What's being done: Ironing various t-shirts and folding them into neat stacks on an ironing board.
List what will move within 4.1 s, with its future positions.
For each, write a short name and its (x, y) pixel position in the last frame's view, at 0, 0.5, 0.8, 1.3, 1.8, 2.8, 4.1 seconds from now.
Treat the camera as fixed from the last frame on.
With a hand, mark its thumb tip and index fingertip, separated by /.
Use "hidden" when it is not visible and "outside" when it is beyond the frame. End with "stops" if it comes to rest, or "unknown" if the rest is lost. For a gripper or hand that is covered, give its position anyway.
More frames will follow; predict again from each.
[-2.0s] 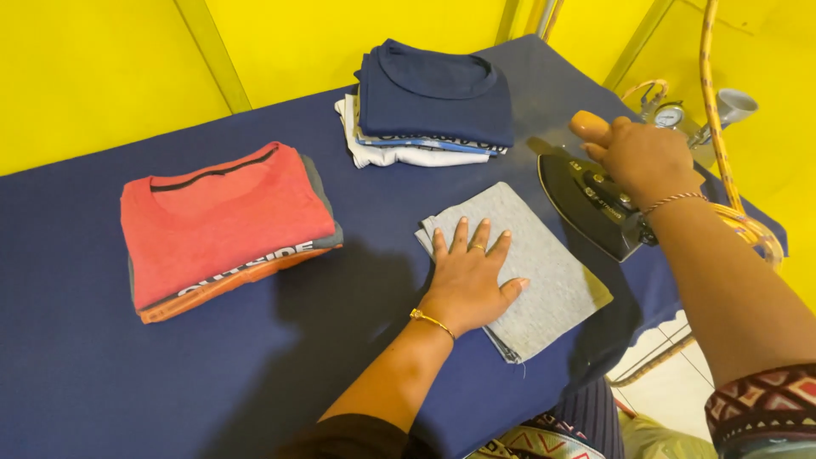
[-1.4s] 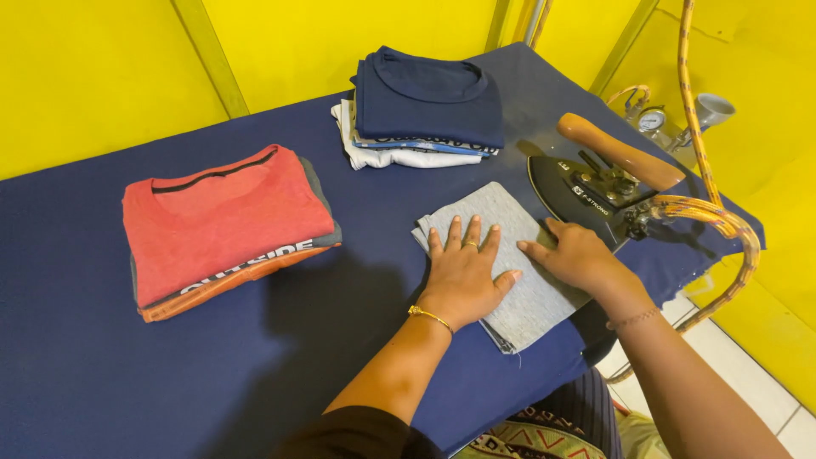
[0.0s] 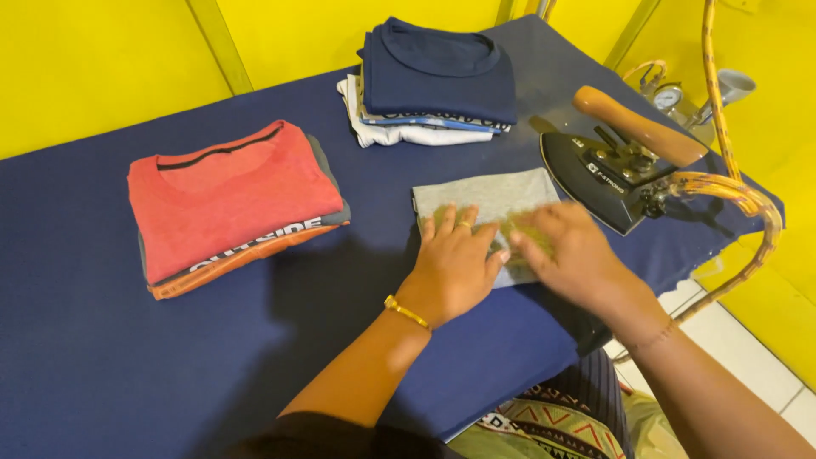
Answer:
left hand: (504, 256)/(493, 228) (503, 266)/(489, 227) (502, 265)/(490, 226) (504, 264)/(490, 226) (534, 267)/(513, 226) (504, 260)/(502, 220) (546, 283)/(529, 233)
right hand: (514, 242)/(520, 223) (508, 249)/(534, 215) (508, 247)/(534, 216) (558, 234)/(547, 207) (563, 231)/(547, 206) (482, 232)/(494, 207) (596, 120)/(641, 138)

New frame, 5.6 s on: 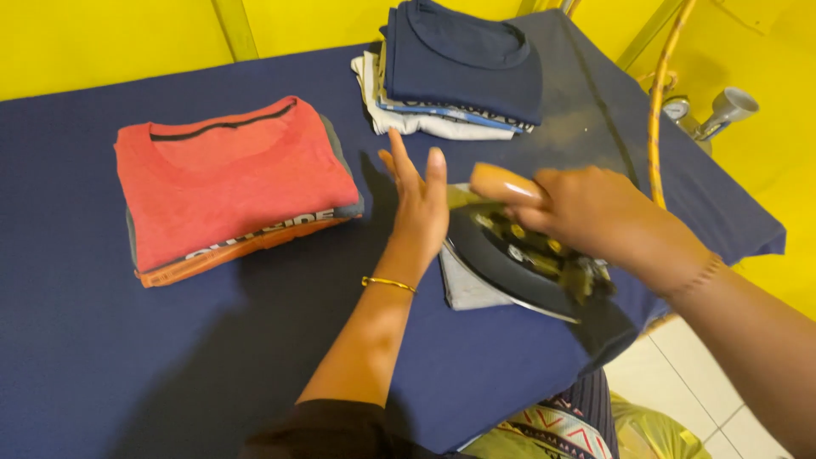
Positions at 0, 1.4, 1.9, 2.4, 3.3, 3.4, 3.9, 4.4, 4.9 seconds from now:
black steam iron with wooden handle: (525, 249) (648, 190) (658, 177) stops
folded plain grey t-shirt: (491, 261) (491, 261) (531, 243) (504, 202) (241, 151) (244, 166) stops
left hand: (434, 154)/(392, 134) (522, 262)/(499, 216) (494, 256)/(470, 225) (440, 203)/(460, 162) (188, 144)/(173, 96) (255, 145)/(259, 96) (318, 159)/(306, 134) (337, 144)/(339, 117) (362, 161)/(334, 139)
right hand: (515, 213)/(549, 215) (660, 144)/(681, 152) (581, 228)/(588, 210) (545, 211)/(546, 186) (320, 149)/(322, 132) (323, 139)/(320, 120) (335, 157)/(331, 132) (327, 167)/(331, 129) (433, 202)/(440, 171)

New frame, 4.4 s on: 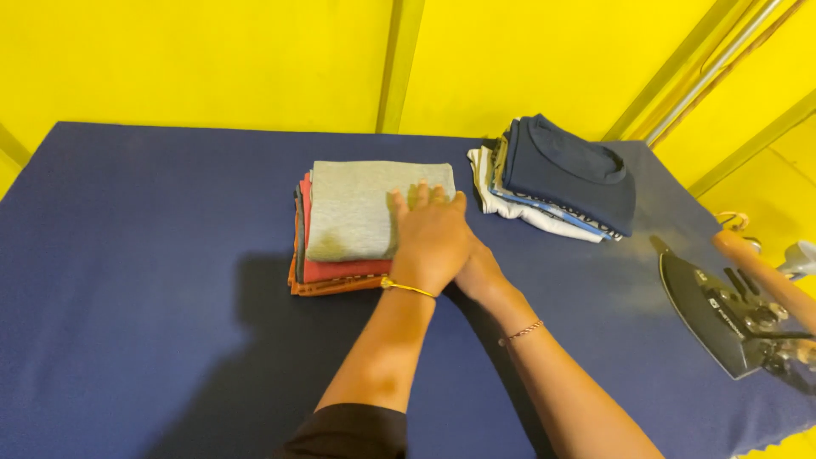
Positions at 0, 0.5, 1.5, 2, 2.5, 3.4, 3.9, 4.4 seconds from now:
navy blue t-shirt: (570, 173) (570, 173) (566, 170) (601, 305) (613, 330) (657, 334) (639, 338) (679, 343)
left hand: (457, 217)/(459, 196) (477, 235)/(452, 212) (577, 296)/(554, 263) (568, 270)/(525, 236) (593, 292)/(587, 236) (650, 300)/(614, 260) (631, 315)/(602, 276) (625, 304)/(584, 243)
right hand: (441, 233)/(447, 203) (518, 282)/(525, 256) (585, 215)/(582, 197) (567, 349)/(575, 332) (606, 324)/(621, 311) (601, 354)/(591, 334) (637, 344)/(644, 338) (578, 360)/(577, 347)

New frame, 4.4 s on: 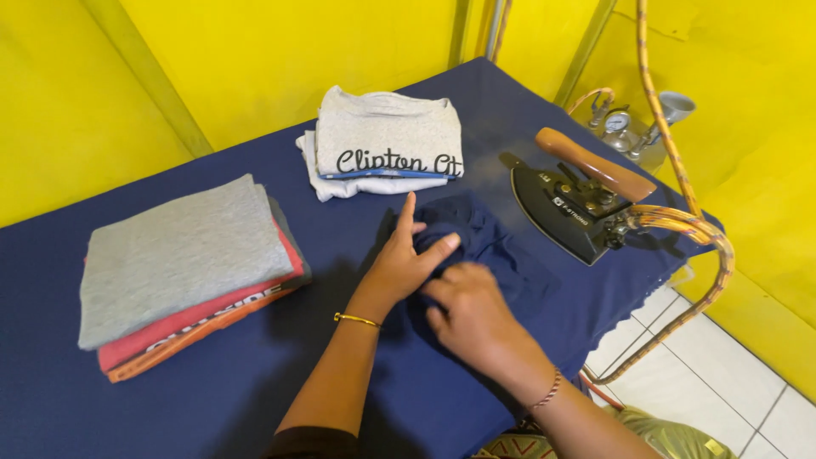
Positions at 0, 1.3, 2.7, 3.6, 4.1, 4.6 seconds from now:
navy blue t-shirt: (482, 270) (435, 299) (464, 291) stops
left hand: (452, 243)/(411, 195) (407, 284)/(398, 242) (365, 241)/(386, 230) (405, 298)/(408, 279) (382, 283)/(382, 270) (387, 287)/(384, 266)
right hand: (431, 311)/(427, 300) (445, 277)/(456, 248) (455, 267)/(463, 239) (433, 303)/(436, 291) (419, 314)/(422, 311) (391, 368)/(388, 359)

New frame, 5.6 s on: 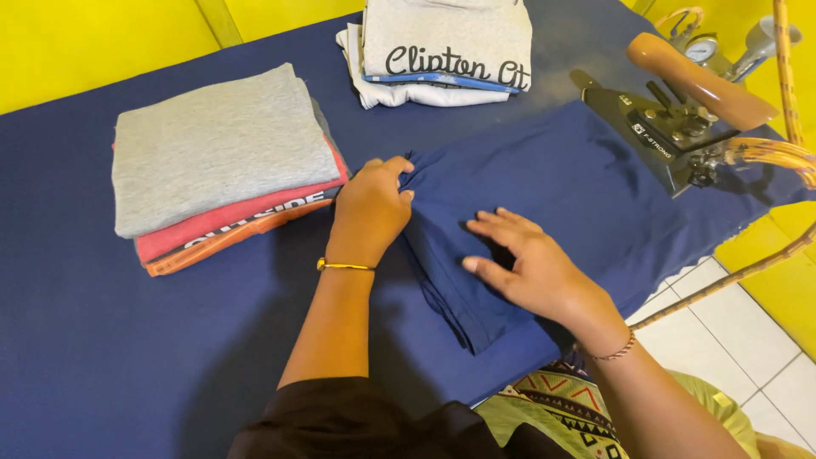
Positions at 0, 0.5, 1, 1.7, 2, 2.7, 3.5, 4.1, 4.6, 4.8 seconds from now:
navy blue t-shirt: (535, 219) (538, 218) (535, 217) (535, 218) (534, 217) (524, 223) (524, 223) (521, 222) (509, 231) (506, 232)
left hand: (407, 195)/(409, 172) (432, 206)/(432, 194) (434, 199)/(434, 191) (440, 194)/(449, 188) (468, 231)/(471, 211) (509, 238)/(503, 205) (449, 149)/(453, 130) (459, 168)/(439, 156) (505, 211)/(499, 168) (547, 291)/(546, 255)
right hand: (472, 265)/(468, 225) (450, 250)/(451, 242) (437, 266)/(435, 259) (446, 291)/(444, 271) (480, 263)/(477, 248) (526, 244)/(538, 204) (542, 194)/(567, 160) (509, 173)/(525, 145) (591, 193)/(591, 177) (596, 197)/(595, 179)

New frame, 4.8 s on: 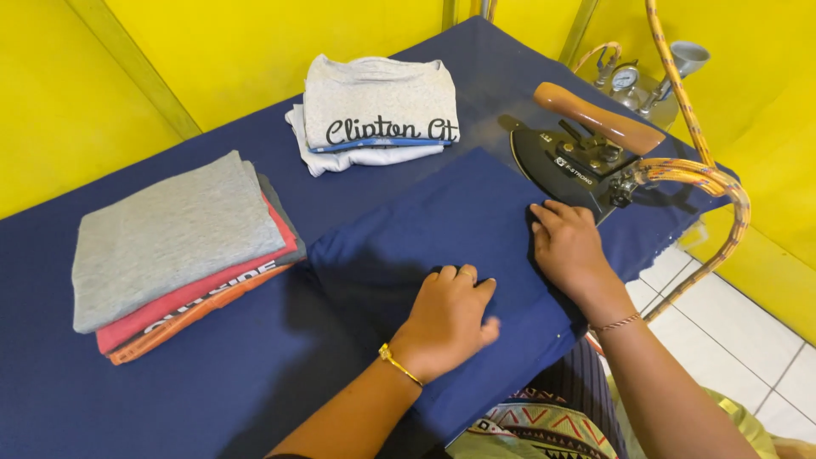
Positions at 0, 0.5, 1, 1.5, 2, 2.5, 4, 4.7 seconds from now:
black steam iron with wooden handle: (581, 156) (581, 156) (581, 156) (567, 160) (567, 169) (533, 183) (581, 252) (556, 233)
left hand: (494, 322)/(488, 287) (507, 315)/(497, 277) (490, 283)/(479, 250) (479, 252)/(467, 213) (477, 251)/(466, 213) (478, 252)/(458, 212) (479, 192)/(472, 173) (489, 145)/(488, 149)
right hand: (537, 225)/(532, 208) (544, 227)/(543, 206) (460, 200)/(488, 173) (545, 108)/(581, 108) (554, 122)/(600, 126) (503, 142)/(549, 134) (561, 223)/(601, 212) (531, 207)/(568, 193)

